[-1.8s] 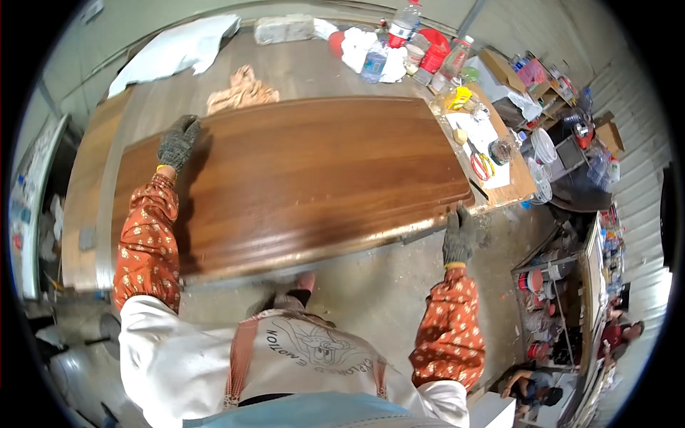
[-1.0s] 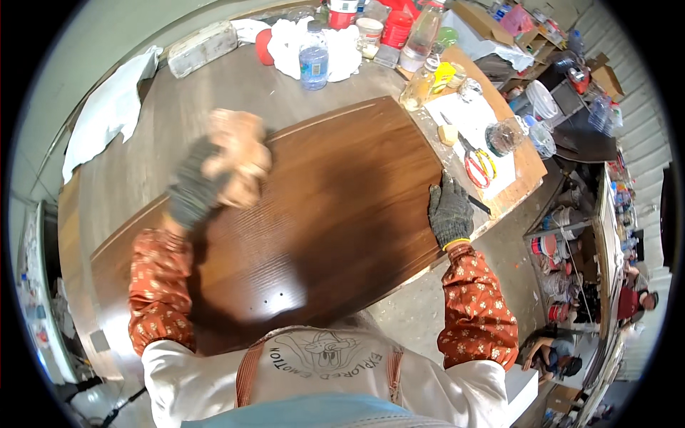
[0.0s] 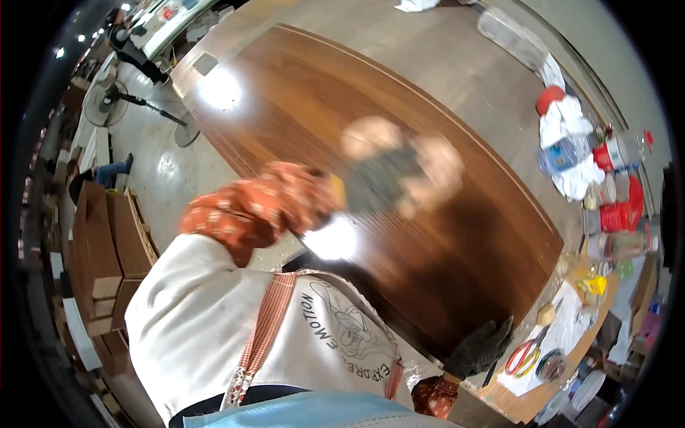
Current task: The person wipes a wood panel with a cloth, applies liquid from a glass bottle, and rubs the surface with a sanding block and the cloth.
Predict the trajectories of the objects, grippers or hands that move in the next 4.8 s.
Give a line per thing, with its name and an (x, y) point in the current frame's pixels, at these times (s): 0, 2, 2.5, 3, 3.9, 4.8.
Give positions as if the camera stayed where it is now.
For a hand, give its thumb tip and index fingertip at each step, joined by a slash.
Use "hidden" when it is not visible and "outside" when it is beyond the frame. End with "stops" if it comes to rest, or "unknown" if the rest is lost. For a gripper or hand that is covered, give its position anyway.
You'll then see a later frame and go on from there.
peach wiping cloth: (417, 166) (224, 168) (192, 151) (438, 425) (474, 401) (422, 391)
left hand: (386, 129)/(404, 140) (181, 208)/(180, 201) (174, 193)/(175, 182) (357, 135)/(369, 115) (359, 137)/(361, 121) (461, 194)/(466, 167)
right hand: (495, 321)/(511, 316) (218, 164)/(211, 158) (206, 172)/(204, 161) (430, 426)/(439, 421) (461, 416)/(464, 411) (400, 394)/(419, 408)

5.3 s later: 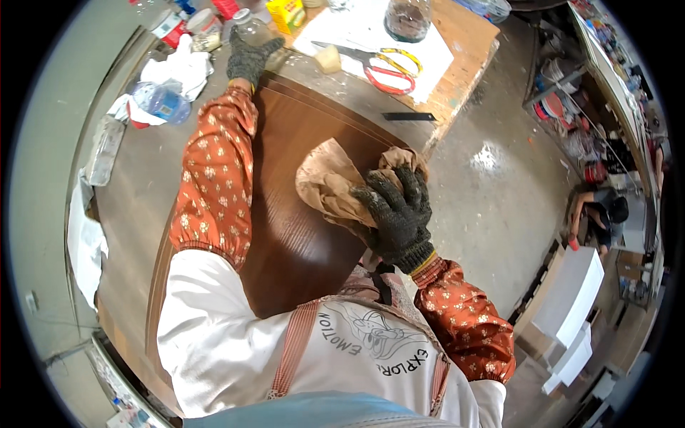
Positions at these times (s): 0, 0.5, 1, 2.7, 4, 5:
peach wiping cloth: (348, 187) (432, 165) (415, 211) (409, 135) (415, 148) (448, 181)
small clear bottle with white cap: (253, 30) (269, 83) (376, 233) hidden (236, 173) (384, 160)
left hand: (280, 39)/(239, 28) (282, 99)/(274, 57) (343, 191)/(369, 153) unknown
right hand: (355, 221)/(361, 190) (443, 181)/(438, 169) (450, 190)/(420, 170) (404, 158)/(430, 141) (410, 162)/(433, 148) (450, 187)/(456, 172)

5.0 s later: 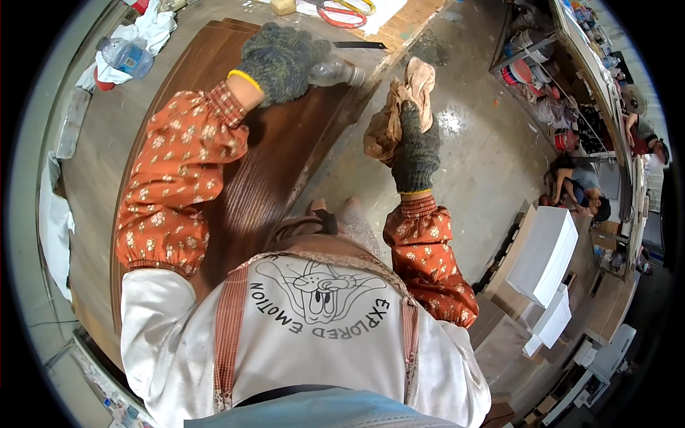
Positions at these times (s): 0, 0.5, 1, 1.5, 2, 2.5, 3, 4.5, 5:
peach wiping cloth: (400, 107) (341, 58) (356, 52) (396, 77) (272, 48) (200, 37) (188, 10) hidden hidden
small clear bottle with white cap: (330, 73) (209, 56) (192, 58) (96, 95) (120, 68) (123, 57) stops
brown wood panel: (246, 171) (246, 171) (246, 171) (246, 171) (246, 171) (246, 171) (246, 171) (169, 217) (124, 215)
left hand: (303, 76)/(320, 45) (252, 63)/(209, 39) (227, 54)/(195, 53) (121, 88)/(104, 106) (136, 71)/(129, 77) (164, 118)/(156, 107) (217, 245)/(194, 238) (204, 274)/(181, 266) (82, 328)/(78, 328)
right hand: (403, 110)/(409, 100) (336, 73)/(350, 71) (357, 64)/(378, 52) (394, 85)/(418, 79) (292, 62)/(297, 34) (203, 34)/(217, 23) (155, 68)/(145, 57) (235, 177)/(201, 182) (132, 116)/(118, 99)

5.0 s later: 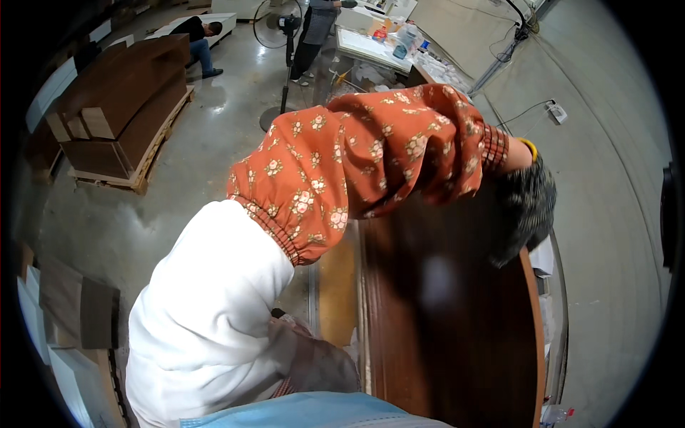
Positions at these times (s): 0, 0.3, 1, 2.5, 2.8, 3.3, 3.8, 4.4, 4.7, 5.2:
peach wiping cloth: hidden hidden hidden outside outside outside (465, 296) (367, 145) (428, 154) (285, 136)
brown wood panel: (455, 310) (477, 304) (443, 319) (400, 330) stops
left hand: (487, 179)/(489, 163) (484, 134)/(483, 120) (418, 120)/(415, 113) (451, 260)/(464, 246) (445, 259)/(460, 247) (449, 258)/(460, 245) (447, 272)/(455, 258) (348, 226)/(362, 209) (362, 228)/(379, 208) (301, 250)/(309, 248)
right hand: outside (487, 422)/(504, 409) outside outside outside outside (459, 305)/(479, 301) (368, 154)/(375, 143) (424, 166)/(430, 164) (286, 156)/(299, 130)

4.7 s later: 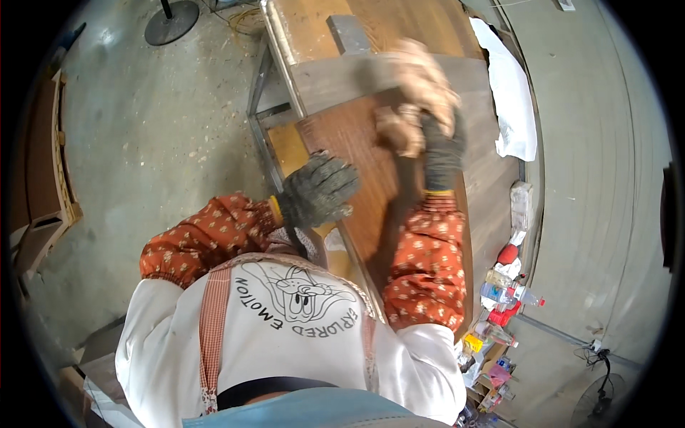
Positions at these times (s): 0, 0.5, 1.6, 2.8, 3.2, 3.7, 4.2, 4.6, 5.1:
peach wiping cloth: (415, 94) (202, 161) (444, 347) (435, 323) (431, 316) (413, 315) (413, 314) (409, 312) (405, 299)
small clear bottle with white cap: (500, 279) (500, 279) (500, 279) (500, 279) (500, 279) (500, 278) (494, 269) (491, 299) (460, 277)
left hand: (343, 205)/(358, 181) (279, 225)/(284, 215) (392, 260)/(404, 253) (430, 314)/(451, 305) (414, 341)/(434, 329) (408, 321)/(428, 316) (412, 324)/(427, 315) (413, 320)/(427, 312) (407, 310)/(421, 296)
right hand: (412, 121)/(418, 107) (220, 185)/(216, 143) (438, 347)/(442, 352) (422, 331)/(446, 323) (454, 323)/(459, 315) (490, 280)/(502, 278) (510, 267)/(516, 263) (507, 304)/(515, 298) (447, 280)/(468, 272)

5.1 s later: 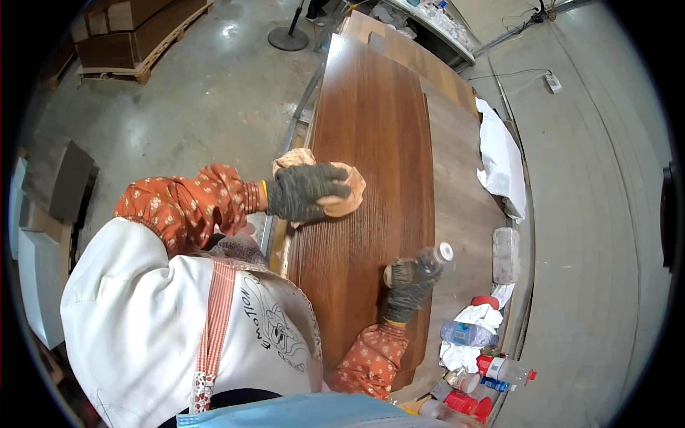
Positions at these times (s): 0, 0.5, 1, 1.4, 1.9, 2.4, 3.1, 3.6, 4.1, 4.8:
peach wiping cloth: (326, 184) (316, 121) (311, 110) (317, 89) (323, 65) (324, 74) (253, 119) (313, 57) (330, 85) (319, 82)
small clear bottle with white cap: (417, 266) (380, 176) (354, 133) (352, 113) (392, 120) (389, 119) (361, 86) (395, 103) (409, 146) (407, 147)
left hand: (323, 217)/(348, 191) (325, 100)/(341, 98) (320, 117)/(336, 104) (316, 86)/(327, 83) (340, 77)/(348, 65) (332, 88)/(345, 74) (253, 107)/(250, 105) (314, 72)/(317, 54) (335, 100)/(343, 88) (329, 103)/(348, 80)
right hand: (398, 261)/(430, 252) (359, 188)/(395, 160) (367, 145)/(372, 111) (350, 131)/(361, 103) (366, 110)/(406, 109) (365, 109)/(399, 107) (373, 92)/(372, 71) (374, 104)/(396, 84) (380, 128)/(418, 131) (379, 129)/(418, 131)

